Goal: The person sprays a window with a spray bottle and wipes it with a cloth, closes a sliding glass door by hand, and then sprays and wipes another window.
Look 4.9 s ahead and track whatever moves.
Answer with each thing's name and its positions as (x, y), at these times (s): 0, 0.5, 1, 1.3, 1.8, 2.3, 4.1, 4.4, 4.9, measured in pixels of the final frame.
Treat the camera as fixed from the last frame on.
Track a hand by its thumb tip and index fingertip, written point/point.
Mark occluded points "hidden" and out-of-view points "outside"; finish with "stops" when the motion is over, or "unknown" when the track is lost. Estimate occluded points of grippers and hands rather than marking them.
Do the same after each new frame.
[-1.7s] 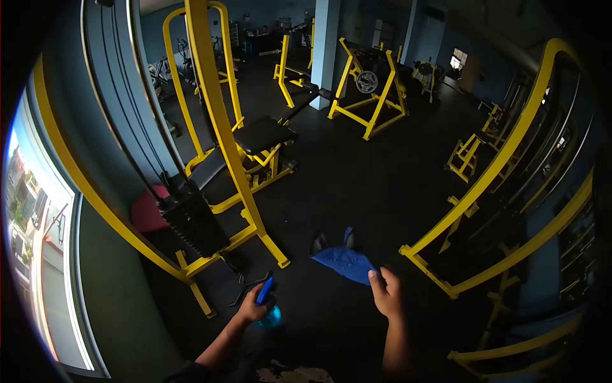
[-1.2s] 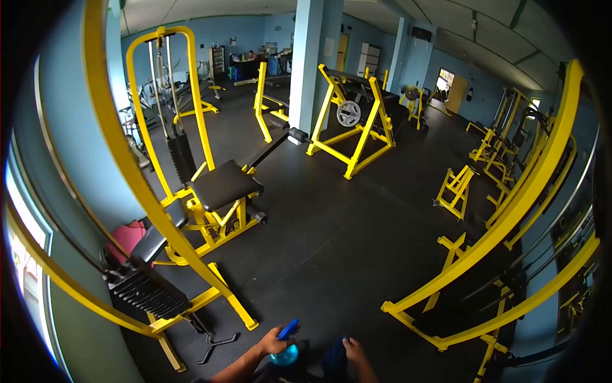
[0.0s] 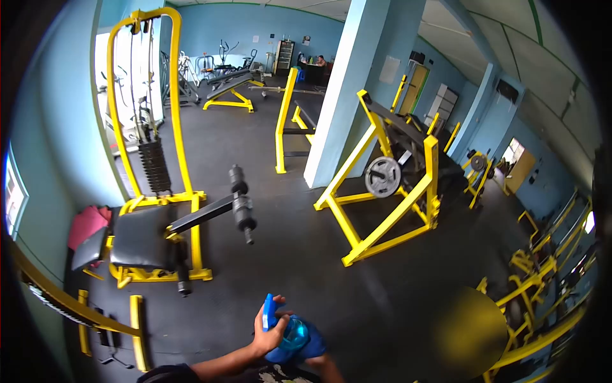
blue spray bottle: (287, 327) (358, 215) (307, 171) (288, 145) (264, 120) (230, 107) (126, 101) (111, 111) (89, 121)
dark blue cloth: (304, 347) (360, 231) (324, 163) (304, 138) (270, 110) (235, 104) (131, 101) (114, 111) (98, 117)
left hand: (287, 319)/(279, 298) (361, 214)/(354, 198) (309, 168)/(294, 164) (288, 141)/(277, 140) (263, 116)/(254, 118) (228, 104)/(223, 108) (125, 101)/(120, 102) (109, 111)/(106, 113) (88, 121)/(85, 123)
right hand: (305, 348)/(299, 320) (360, 217)/(353, 215) (317, 158)/(314, 162) (307, 140)/(302, 141) (268, 109)/(261, 112) (233, 106)/(227, 110) (129, 100)/(128, 103) (114, 110)/(112, 114) (97, 116)/(97, 115)

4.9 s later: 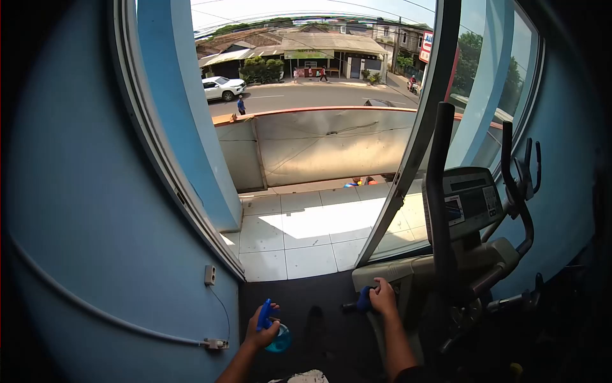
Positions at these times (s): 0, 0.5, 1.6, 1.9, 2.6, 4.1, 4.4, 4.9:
blue spray bottle: (274, 330) (277, 246) (269, 236) (263, 235) (238, 206) (182, 219) stops
dark blue cloth: (365, 299) (397, 209) (371, 220) (344, 223) hidden hidden hidden (217, 238)
sliding glass door: (471, 144) (471, 144) (471, 130) (447, 124) (341, 100) (259, 112) (259, 109) (259, 114)
left hand: (278, 323)/(272, 305) (283, 240)/(279, 226) (275, 229)/(273, 220) (270, 228)/(269, 218) (246, 202)/(238, 176) (188, 217)/(178, 195) stops
right hand: (371, 290)/(376, 279) (405, 194)/(415, 194) (381, 198)/(381, 206) (352, 200)/(351, 213) (258, 220)/(256, 226) (192, 226)/(199, 228) stops

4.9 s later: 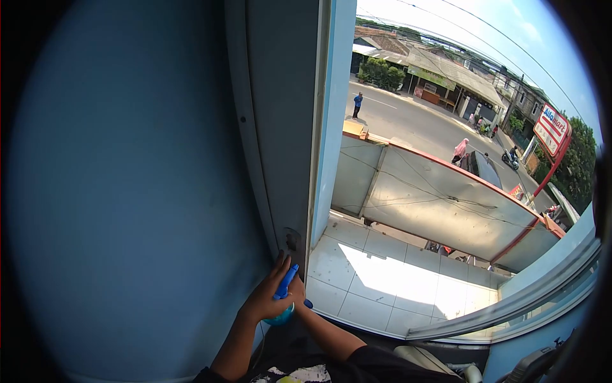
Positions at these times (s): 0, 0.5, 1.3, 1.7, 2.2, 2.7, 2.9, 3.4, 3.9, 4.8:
blue spray bottle: (280, 300) (282, 302) (441, 263) (489, 322) (525, 329) (509, 343) (481, 355) (373, 361) (350, 365) (420, 375)
dark blue cloth: (306, 304) (336, 346) outside outside outside outside outside outside outside outside
sliding glass door: (435, 191) (430, 192) (498, 214) stops
left hand: (293, 299)/(288, 256) (293, 299)/(290, 265) (498, 228)/(476, 168) (540, 292)/(534, 260) (552, 317)/(555, 291) (526, 335)/(530, 318) (499, 344)/(501, 332) (385, 350)/(382, 337) (358, 357)/(356, 348) (430, 369)/(434, 360)
right hand: (280, 276)/(289, 277) (283, 282)/(293, 277) outside outside outside outside outside outside outside outside

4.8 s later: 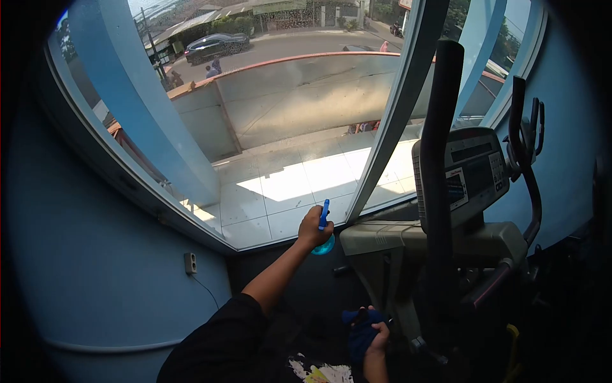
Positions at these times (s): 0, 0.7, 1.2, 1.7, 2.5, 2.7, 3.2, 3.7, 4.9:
blue spray bottle: (323, 235) (278, 271) (249, 271) (174, 215) (261, 351) (229, 325) (151, 262) (149, 231) (127, 203)
dark blue cloth: (363, 330) (343, 324) (307, 305) (318, 322) (307, 362) (259, 309) (224, 227) (205, 216) hidden
left hand: (328, 222)/(325, 212) (279, 263)/(276, 260) (248, 262)/(244, 259) (170, 190)/(164, 173) (264, 344)/(267, 295) (228, 317)/(232, 277) (157, 254)/(162, 216) (156, 224)/(158, 173) (130, 202)/(122, 179)
right hand: (376, 326)/(371, 308) (353, 318)/(348, 306) (316, 298)/(310, 288) (329, 314)/(316, 298) (312, 379)/(272, 316) (252, 302)/(246, 263) (260, 226)/(241, 214) (178, 205)/(183, 173) unknown

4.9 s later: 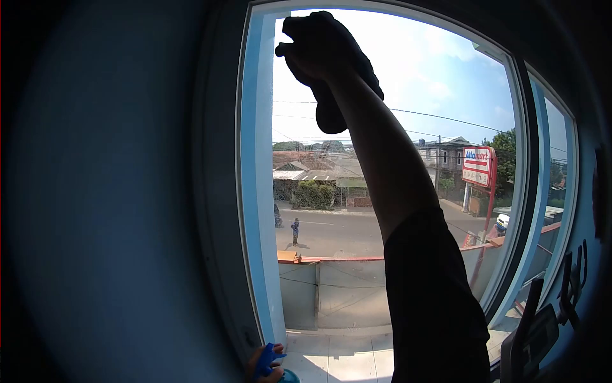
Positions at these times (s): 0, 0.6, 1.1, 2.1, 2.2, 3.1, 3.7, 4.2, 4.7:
blue spray bottle: (274, 369) (362, 328) (322, 347) (324, 354) (342, 347) (284, 376) (295, 377) (356, 368) outside
dark blue cloth: (332, 65) (515, 111) (495, 94) (435, 61) (473, 74) (363, 107) (354, 138) (508, 164) (495, 203)
left hand: (279, 370)/(276, 348) (373, 340)/(372, 317) (336, 358)/(332, 333) (331, 367)/(333, 344) (348, 361)/(350, 338) outside/(296, 366) outside/(311, 368) (362, 380)/(369, 360) outside/(357, 374)
right hand: (281, 43)/(291, 34) (510, 83)/(512, 79) (483, 61)/(492, 56) (394, 48)/(395, 32) (446, 44)/(448, 33) (317, 80)/(328, 60) (319, 116)/(322, 119) (495, 133)/(503, 134) (488, 170)/(496, 179)

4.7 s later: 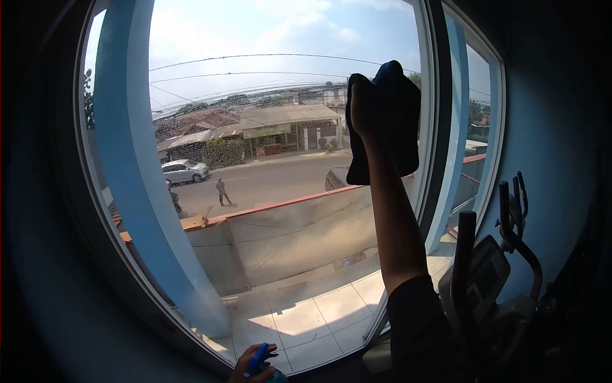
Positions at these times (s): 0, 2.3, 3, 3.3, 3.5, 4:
blue spray bottle: (265, 369) outside outside outside outside outside
dark blue cloth: (385, 121) (291, 234) (225, 284) (342, 248) (385, 238) (343, 281)
left hand: (275, 370)/(270, 344) outside/(227, 369) outside/(229, 379) outside/(262, 366) (282, 380)/(276, 362) outside/(246, 375)
right hand: (368, 81)/(382, 91) (259, 220)/(274, 205) (217, 296)/(210, 270) (320, 251)/(323, 241) (374, 231)/(383, 220) (324, 278)/(337, 276)

